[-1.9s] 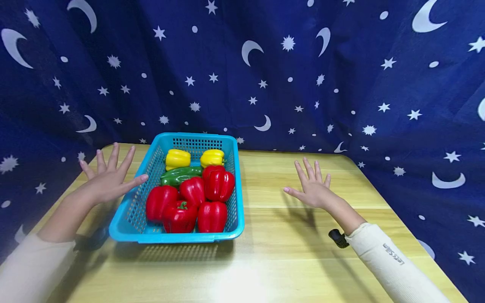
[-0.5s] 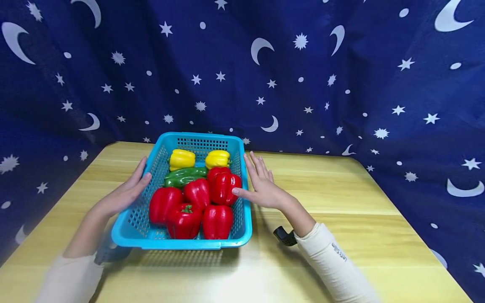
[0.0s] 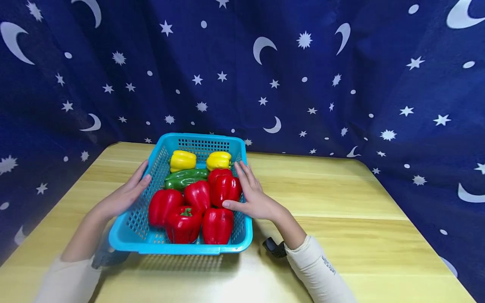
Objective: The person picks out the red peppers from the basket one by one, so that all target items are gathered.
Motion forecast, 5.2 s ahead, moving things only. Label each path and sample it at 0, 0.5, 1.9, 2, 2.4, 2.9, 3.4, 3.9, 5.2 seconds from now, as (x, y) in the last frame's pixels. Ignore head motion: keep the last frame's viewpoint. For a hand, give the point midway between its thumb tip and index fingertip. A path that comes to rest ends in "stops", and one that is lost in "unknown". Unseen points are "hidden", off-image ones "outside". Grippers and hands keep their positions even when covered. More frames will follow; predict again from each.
red bell pepper: (225, 190) (225, 190) (225, 190) (225, 190) (224, 188) (227, 184) (236, 177) (245, 172) (267, 167)
right hand: (234, 182) (231, 187) (226, 189) (226, 189) (226, 188) (230, 185) (238, 177) (248, 172) (270, 166)

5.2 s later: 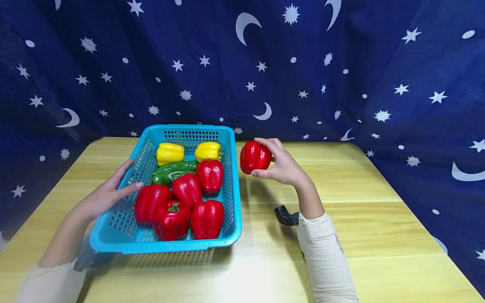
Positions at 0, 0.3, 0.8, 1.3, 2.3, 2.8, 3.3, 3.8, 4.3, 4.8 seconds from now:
red bell pepper: (255, 157) (258, 159) (259, 161) (259, 166) (257, 172) (259, 173) stops
right hand: (259, 156) (262, 157) (262, 160) (261, 165) (259, 171) (262, 172) (266, 173) (264, 165) (246, 165) (230, 174)

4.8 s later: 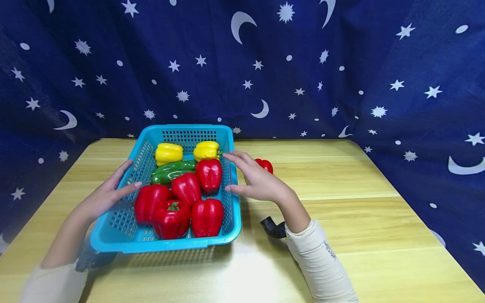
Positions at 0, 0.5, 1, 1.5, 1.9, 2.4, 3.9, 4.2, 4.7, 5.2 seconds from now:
red bell pepper: (207, 218) (207, 218) (207, 218) (205, 219) (205, 219) (204, 218) (208, 198) (216, 188) (227, 179) (241, 176)
right hand: (229, 172) (216, 186) (207, 205) (209, 217) (208, 219) (207, 219) (212, 198) (220, 189) (233, 180) (245, 177)

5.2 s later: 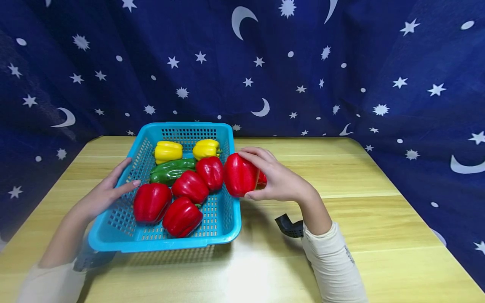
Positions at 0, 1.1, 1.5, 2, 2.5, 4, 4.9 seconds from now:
red bell pepper: (241, 174) (283, 158) (291, 158) (293, 163) (293, 167) stops
right hand: (245, 176) (292, 157) (299, 158) (301, 162) (300, 166) (299, 166) (257, 163)

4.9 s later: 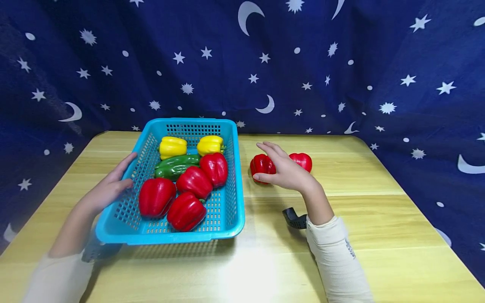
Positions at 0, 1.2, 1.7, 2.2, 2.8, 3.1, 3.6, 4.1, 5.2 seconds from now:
red bell pepper: (186, 212) (180, 212) (173, 212) (171, 210) (174, 210) (173, 211) (183, 206) (188, 197) (264, 169)
right hand: (261, 160) (179, 212) (174, 216) (169, 214) (172, 216) (172, 214) (183, 209) (189, 200) (273, 172)

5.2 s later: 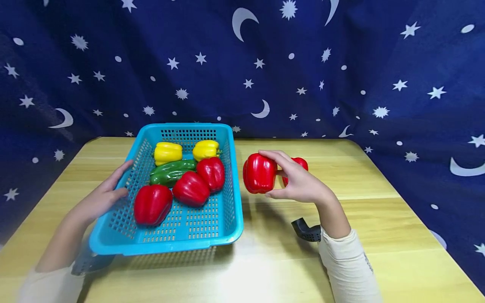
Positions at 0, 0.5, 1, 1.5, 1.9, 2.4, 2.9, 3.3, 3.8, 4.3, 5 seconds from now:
red bell pepper: (259, 173) (302, 163) (326, 160) (328, 168) (329, 174) stops
right hand: (268, 176) (310, 165) (333, 163) (337, 169) (337, 176) (339, 176) (340, 175) (336, 169) (307, 164) (254, 162) (207, 175)

